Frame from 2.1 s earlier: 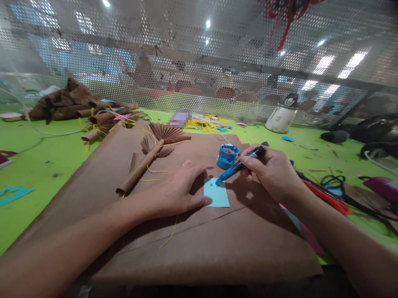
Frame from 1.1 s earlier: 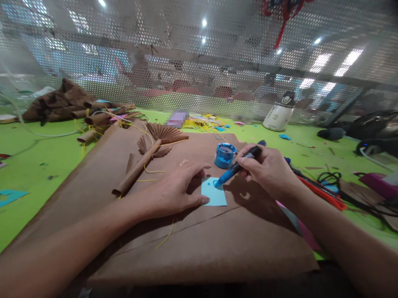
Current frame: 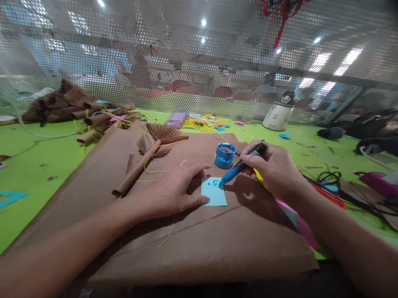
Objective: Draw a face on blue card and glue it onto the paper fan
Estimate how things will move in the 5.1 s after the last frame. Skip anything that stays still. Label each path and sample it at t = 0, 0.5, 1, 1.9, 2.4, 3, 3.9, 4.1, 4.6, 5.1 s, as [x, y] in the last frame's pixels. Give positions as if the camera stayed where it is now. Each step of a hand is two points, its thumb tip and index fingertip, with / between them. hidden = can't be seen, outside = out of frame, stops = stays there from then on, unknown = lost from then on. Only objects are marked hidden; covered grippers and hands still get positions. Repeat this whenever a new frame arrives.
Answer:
black marker with blue paint-covered end: [241, 164] [242, 163] [241, 165] [260, 135] [236, 140] [264, 130] [232, 163] stops
right hand: [241, 157]/[243, 159] [241, 158]/[242, 160] [240, 160]/[241, 162] [265, 126]/[267, 130] [231, 139]/[236, 145] [267, 123]/[268, 125] [229, 155]/[233, 162] [229, 156]/[232, 163] [232, 158]/[236, 163] [231, 159]/[234, 165]

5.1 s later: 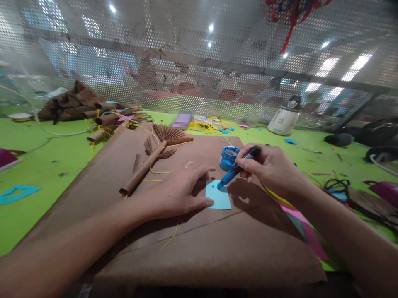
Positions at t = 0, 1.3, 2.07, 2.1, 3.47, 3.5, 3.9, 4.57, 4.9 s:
black marker with blue paint-covered end: [238, 167] [243, 166] [243, 166] [243, 166] [245, 143] [245, 143] [261, 138] [244, 165] [241, 167]
right hand: [237, 162]/[240, 168] [243, 161]/[243, 164] [243, 161]/[243, 163] [243, 161]/[243, 163] [236, 144]/[242, 151] [235, 144]/[242, 151] [262, 130]/[265, 132] [242, 154]/[244, 160] [238, 157]/[240, 163]

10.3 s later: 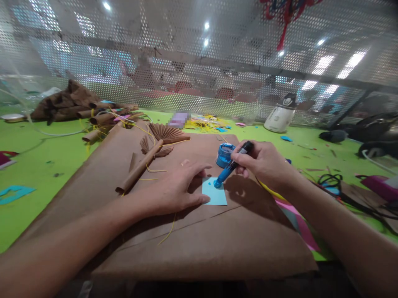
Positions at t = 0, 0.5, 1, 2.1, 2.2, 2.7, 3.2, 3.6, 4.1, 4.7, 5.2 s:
black marker with blue paint-covered end: [234, 164] [238, 162] [237, 164] [234, 164] [236, 162] [255, 139] [240, 140] [247, 136] [241, 155] [226, 165] [225, 165]
right hand: [231, 156]/[235, 163] [236, 155]/[239, 159] [235, 157]/[237, 159] [231, 158]/[235, 163] [234, 153]/[237, 157] [260, 130]/[263, 132] [233, 137]/[237, 142] [247, 130]/[249, 135] [241, 144]/[244, 148] [225, 158]/[227, 162] [224, 158]/[226, 162]

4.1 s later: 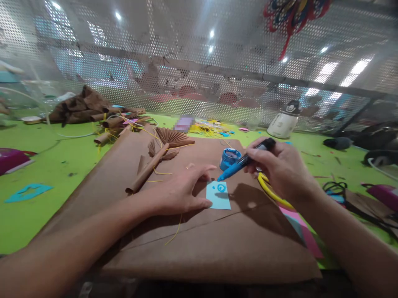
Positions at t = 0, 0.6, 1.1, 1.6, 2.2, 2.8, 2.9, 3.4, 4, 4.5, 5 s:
black marker with blue paint-covered end: [246, 160] [231, 169] [230, 169] [230, 169] [232, 170] [231, 170] [232, 171] [233, 169] [233, 169] [231, 169] [237, 167]
right hand: [246, 150]/[249, 153] [230, 163]/[232, 166] [229, 163]/[231, 166] [229, 163]/[231, 166] [231, 163]/[233, 167] [230, 165]/[232, 168] [232, 167]/[232, 170] [234, 165]/[233, 165] [233, 163]/[234, 165] [231, 163]/[233, 167] [235, 160]/[237, 163]

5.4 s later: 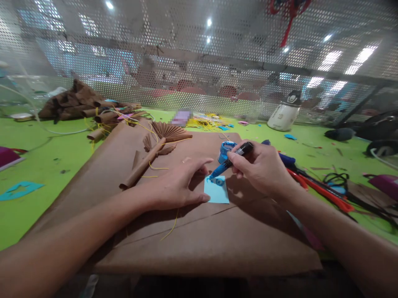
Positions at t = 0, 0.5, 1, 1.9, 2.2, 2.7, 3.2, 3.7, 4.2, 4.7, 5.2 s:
right hand: [228, 154]/[232, 161] [232, 153]/[236, 160] [230, 154]/[234, 158] [230, 155]/[234, 159] [232, 154]/[236, 160] [234, 153]/[238, 158] [233, 156]/[236, 161] [231, 160]/[232, 160] [230, 164]/[230, 164] [232, 165]/[230, 165] [235, 164]/[232, 164]

